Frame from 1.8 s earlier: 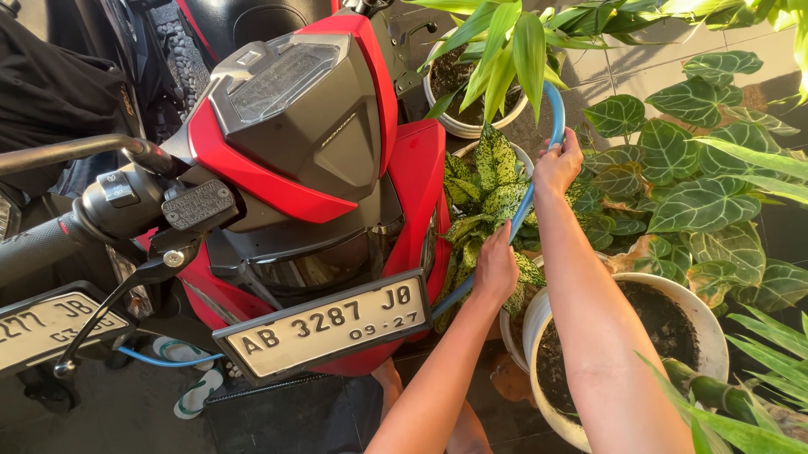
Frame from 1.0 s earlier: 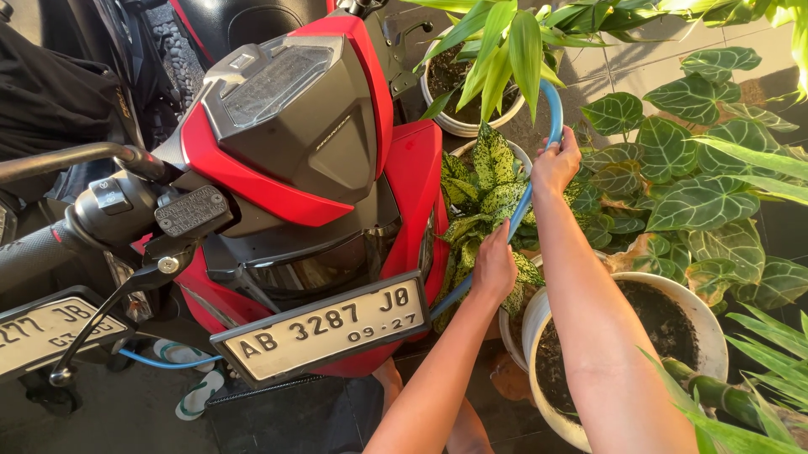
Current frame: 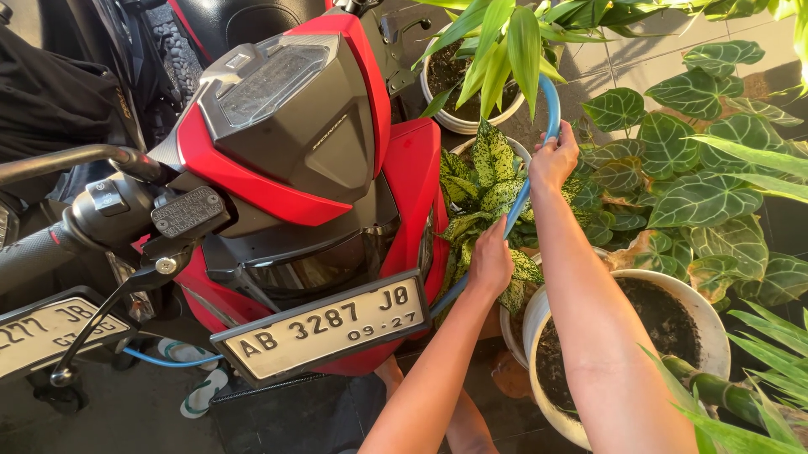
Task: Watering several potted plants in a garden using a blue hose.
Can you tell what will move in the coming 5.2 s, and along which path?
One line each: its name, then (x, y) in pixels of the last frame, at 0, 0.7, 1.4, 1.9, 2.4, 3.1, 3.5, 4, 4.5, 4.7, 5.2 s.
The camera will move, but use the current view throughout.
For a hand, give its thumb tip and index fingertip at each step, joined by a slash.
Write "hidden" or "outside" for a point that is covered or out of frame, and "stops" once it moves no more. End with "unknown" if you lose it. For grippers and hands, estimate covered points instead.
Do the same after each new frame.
blue garden hose: (518, 206) (517, 205) (518, 203) (515, 226) (476, 376) outside outside outside outside (627, 402) (637, 367)
left hand: (504, 241)/(501, 213) (505, 240)/(503, 211) (505, 238)/(502, 210) (500, 252)/(501, 238) (449, 427)/(450, 414) outside outside outside outside (628, 445)/(634, 431) (623, 403)/(625, 388)
right hand: (554, 137)/(556, 119) (554, 135)/(556, 118) (554, 133)/(559, 115) (557, 155)/(562, 136) (499, 357)/(502, 325) outside outside outside (660, 366)/(641, 364) (650, 310)/(635, 308) (654, 291)/(646, 302)

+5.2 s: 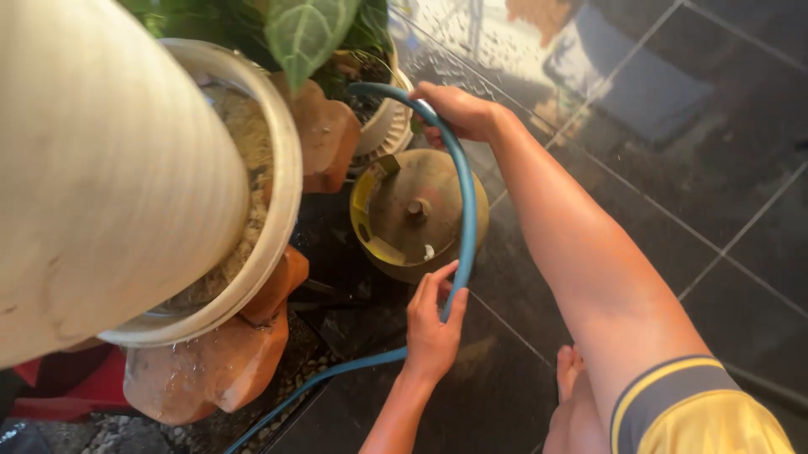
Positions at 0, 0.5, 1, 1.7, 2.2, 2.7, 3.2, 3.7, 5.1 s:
blue garden hose: (468, 221) (469, 214) (455, 244) (442, 245) (446, 233) (441, 235) (443, 233) (438, 237) (425, 269)
left hand: (465, 291)/(457, 263) (474, 266)/(468, 254) (451, 273)/(444, 264) (437, 274)/(431, 267) (436, 275)/(431, 261) (431, 272)/(429, 251) (431, 272)/(429, 252) (427, 276)/(424, 257) (404, 322)/(401, 303)
right hand: (413, 98)/(419, 122) (426, 97)/(426, 100) (425, 114)/(426, 96) (422, 123)/(432, 113) (434, 129)/(438, 117) (432, 137)/(438, 126) (441, 132)/(446, 124) (445, 129)/(452, 120) (433, 132)/(440, 118)

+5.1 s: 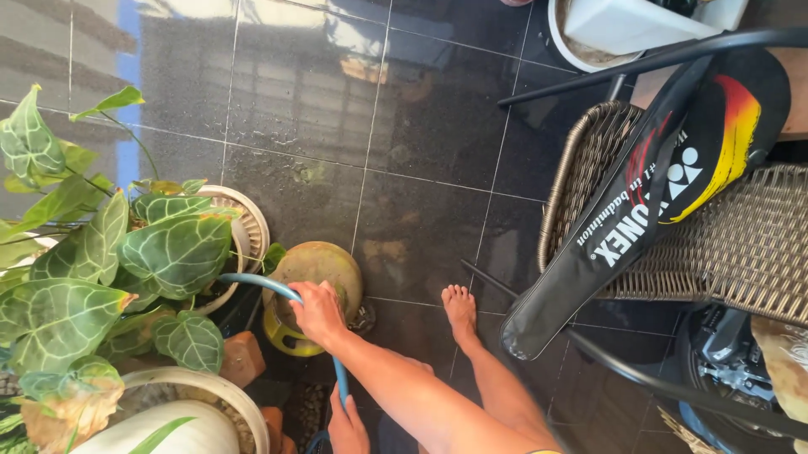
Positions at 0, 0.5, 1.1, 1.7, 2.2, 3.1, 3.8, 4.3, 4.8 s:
blue garden hose: (340, 372) (336, 372) (340, 372) (335, 366) (338, 366) (346, 363) (347, 362) (346, 355) (349, 353)
left hand: (347, 396)/(339, 381) (344, 395)/(335, 377) (349, 395)/(339, 377) (344, 396)/(335, 376) (345, 392)/(336, 373) (354, 393)/(343, 371) (355, 390)/(343, 370) (356, 390)/(346, 369) (360, 383)/(349, 364)
right hand: (290, 303)/(288, 287) (289, 299)/(286, 284) (294, 297)/(290, 282) (290, 299)/(287, 283) (291, 296)/(288, 280) (301, 296)/(298, 280) stops

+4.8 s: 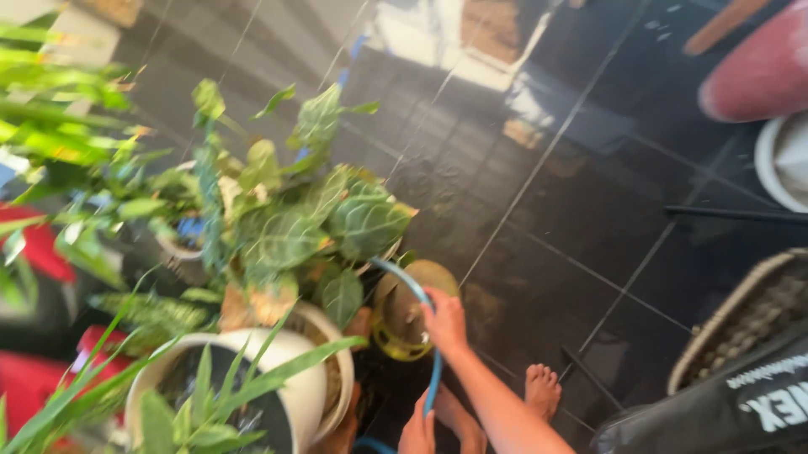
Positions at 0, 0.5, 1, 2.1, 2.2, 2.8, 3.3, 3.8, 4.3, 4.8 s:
blue garden hose: (436, 375) (435, 374) (437, 367) (435, 364) (435, 364) (432, 375) (550, 320) (741, 255) (750, 248) (753, 247)
left hand: (430, 409)/(426, 386) (429, 404)/(427, 383) (432, 399)/(431, 376) (429, 397)/(427, 375) (429, 397)/(427, 375) (428, 405)/(425, 385) (513, 369)/(514, 349) (730, 284)/(728, 265) (735, 267)/(732, 251) (736, 267)/(731, 251)
right hand: (422, 304)/(425, 288) (423, 299)/(424, 283) (422, 295)/(425, 280) (423, 294)/(426, 280) (424, 294)/(426, 279) (419, 299)/(422, 284) (591, 244)/(605, 245) outside outside outside

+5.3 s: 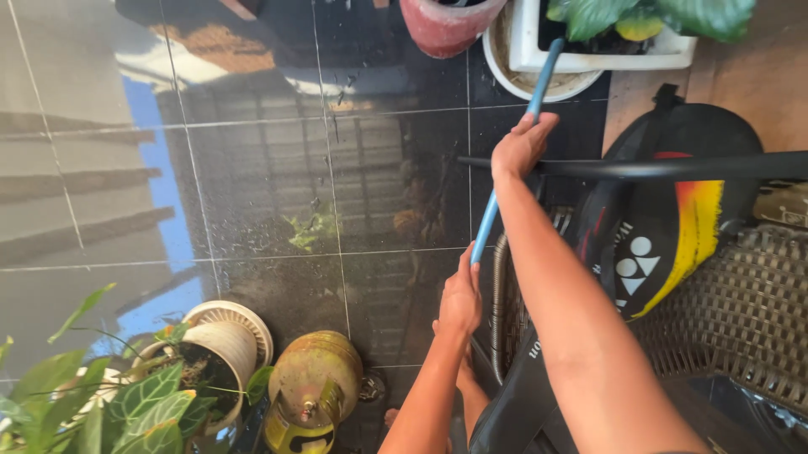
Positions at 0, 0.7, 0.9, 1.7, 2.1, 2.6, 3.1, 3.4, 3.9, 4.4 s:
blue garden hose: (485, 224) (469, 233) (464, 236) (465, 237) (466, 238) (466, 236) (472, 240) (481, 238) (473, 241) (463, 247)
left hand: (475, 265)/(471, 243) (457, 270)/(457, 256) (456, 270)/(455, 262) (454, 269)/(453, 260) (455, 268)/(454, 259) (452, 270)/(453, 260) (453, 272)/(455, 259) (458, 271)/(460, 258) (453, 275)/(451, 261) (445, 287)/(444, 269)
right hand: (532, 113)/(534, 118) (516, 129)/(521, 129) (516, 134)/(517, 134) (518, 136)/(519, 136) (520, 134)/(522, 134) (526, 139)/(524, 138) (538, 129)/(544, 119) (556, 135)/(565, 123) (559, 139)/(562, 128) (526, 154)/(535, 145)

